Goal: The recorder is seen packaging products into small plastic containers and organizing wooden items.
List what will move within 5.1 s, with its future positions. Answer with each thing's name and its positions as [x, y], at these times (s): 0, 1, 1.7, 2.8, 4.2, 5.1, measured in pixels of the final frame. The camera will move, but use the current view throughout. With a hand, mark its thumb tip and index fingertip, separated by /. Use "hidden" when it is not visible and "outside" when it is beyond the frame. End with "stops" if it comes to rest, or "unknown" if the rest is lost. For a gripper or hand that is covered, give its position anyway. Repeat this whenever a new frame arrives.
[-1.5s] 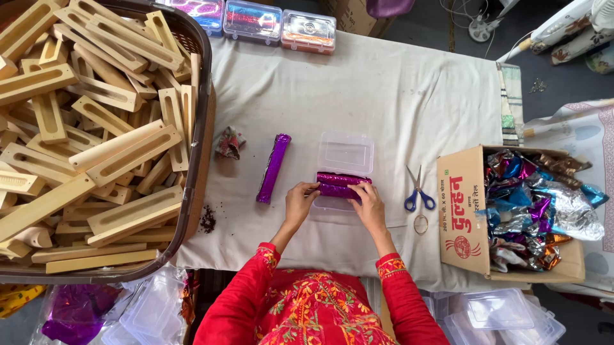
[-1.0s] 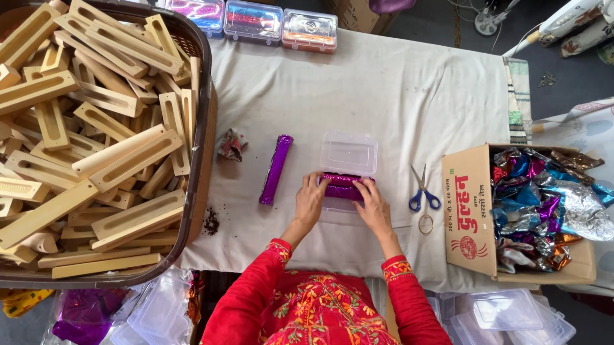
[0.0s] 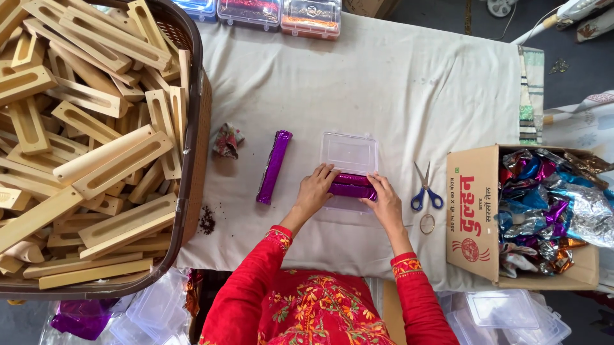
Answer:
purple foil-wrapped roll: [273, 168] [273, 168] [274, 159] [346, 194] [347, 204] [347, 205]
left hand: [332, 197]/[337, 170] [320, 189]/[315, 183] [280, 175]/[252, 153] [339, 210]/[323, 186] [340, 213]/[348, 197] [341, 214]/[341, 189]
right hand: [361, 200]/[368, 173] [370, 196]/[377, 185] [391, 192]/[384, 186] [351, 201]/[348, 191] [376, 208]/[378, 202] [374, 205]/[380, 200]

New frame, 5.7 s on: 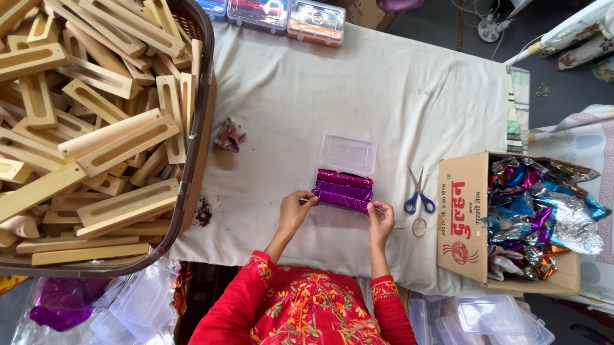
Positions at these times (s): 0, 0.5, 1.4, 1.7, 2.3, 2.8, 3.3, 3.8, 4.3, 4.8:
left hand: [316, 197]/[314, 196] [315, 197]/[305, 185] [320, 201]/[316, 194] [318, 201]/[305, 186] [319, 198]/[313, 187] [319, 199]/[312, 189] [320, 199]/[313, 190] [364, 207]/[371, 192] [364, 204]/[372, 189] [372, 204]/[378, 191]
right hand: [370, 204]/[376, 202] [369, 206]/[376, 201] [366, 207]/[373, 199] [365, 207]/[372, 199] [362, 210]/[375, 205] [370, 203]/[374, 200] [370, 203]/[374, 189] [373, 204]/[374, 195] [376, 196]/[375, 192] [383, 197]/[383, 182]

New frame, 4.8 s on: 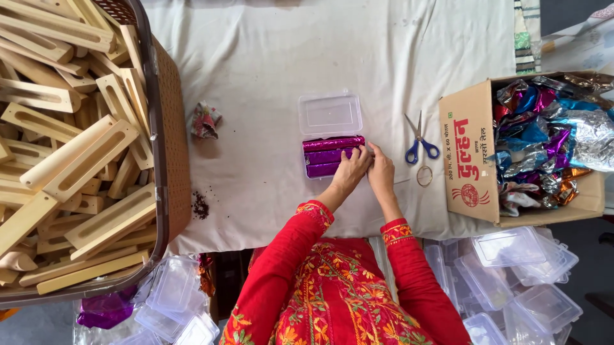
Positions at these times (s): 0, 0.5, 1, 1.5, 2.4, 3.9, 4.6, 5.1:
left hand: [362, 167]/[366, 152] [358, 162]/[362, 142] [361, 171]/[361, 150] [360, 175]/[360, 150] [299, 160]/[293, 154] [297, 164]/[289, 158] [300, 163]/[300, 159] [301, 161]/[294, 154]
right hand: [371, 158]/[369, 142] [366, 155]/[367, 147] [366, 156]/[365, 151] [363, 162]/[364, 153] [310, 173]/[304, 159] [311, 161]/[299, 157] [356, 120]/[363, 101] [360, 130]/[362, 115]

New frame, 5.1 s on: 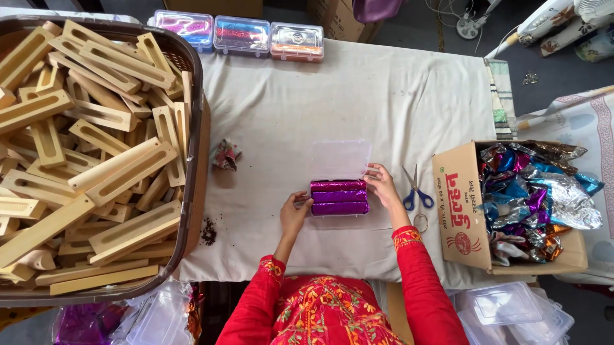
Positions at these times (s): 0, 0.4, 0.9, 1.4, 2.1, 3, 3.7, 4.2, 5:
crumpled patterned rag: [225, 154] [225, 154] [225, 154] [222, 153] [336, 211] [331, 187] [319, 188] [328, 185] [324, 200]
left hand: [311, 200]/[305, 192] [306, 192]/[307, 198] [314, 202]/[307, 192] [249, 170]/[241, 156] [330, 217]/[331, 200] [318, 215]/[306, 187] [311, 210]/[306, 187] [319, 215]/[304, 186] [317, 215]/[304, 188]
right hand: [365, 178]/[367, 166] [368, 188]/[363, 180] [362, 193]/[366, 183] [372, 205]/[369, 200] [342, 211]/[342, 202] [334, 198]/[332, 187] [303, 206]/[309, 189] [313, 200]/[321, 179] [318, 210]/[325, 188]

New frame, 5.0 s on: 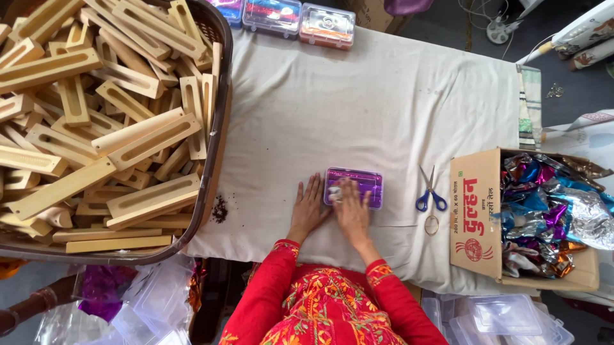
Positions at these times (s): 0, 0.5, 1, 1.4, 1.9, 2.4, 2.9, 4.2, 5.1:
clear plastic box with hinged lid: [353, 188] [353, 188] [350, 188] [350, 186] [352, 187] [357, 190] [354, 192] [380, 175] [408, 62]
crumpled patterned rag: [342, 192] [331, 176] [377, 176] [364, 186] [344, 185] [344, 179] [347, 187] [389, 204] [385, 204]
left hand: [331, 205]/[320, 177] [325, 203]/[322, 179] [333, 208]/[319, 178] [332, 209]/[319, 178] [330, 208]/[320, 177] [328, 205]/[323, 179] [333, 209]/[321, 178] [345, 193]/[370, 180] [381, 95]/[401, 83]
right hand: [334, 200]/[343, 179] [317, 194]/[324, 173] [360, 181]/[368, 164] [353, 201]/[351, 186] [332, 200]/[330, 182] [324, 194]/[329, 174] [334, 202]/[342, 182] [386, 215]/[393, 200] [381, 222]/[387, 206]

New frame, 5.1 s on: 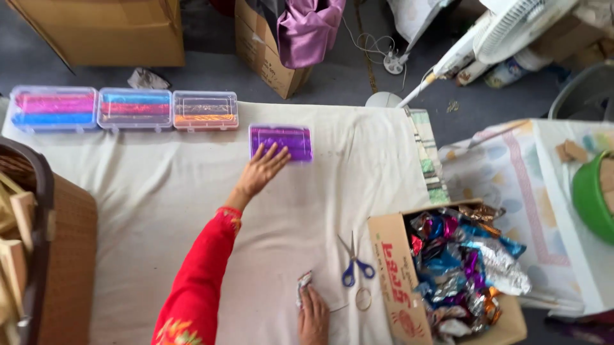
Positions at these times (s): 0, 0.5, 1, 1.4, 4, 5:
clear plastic box with hinged lid: [280, 144] [267, 108] [243, 108] stops
crumpled patterned rag: [304, 285] [302, 287] [303, 287] [307, 279] [298, 263] [276, 269]
left hand: [274, 167]/[291, 153] [266, 129]/[276, 118] [275, 172]/[266, 149] [284, 318]/[272, 292] outside outside
right hand: [302, 307]/[305, 288] [303, 309]/[302, 291] [299, 308]/[300, 290] [306, 300]/[305, 283] [295, 268]/[296, 266] [269, 279]/[272, 272]

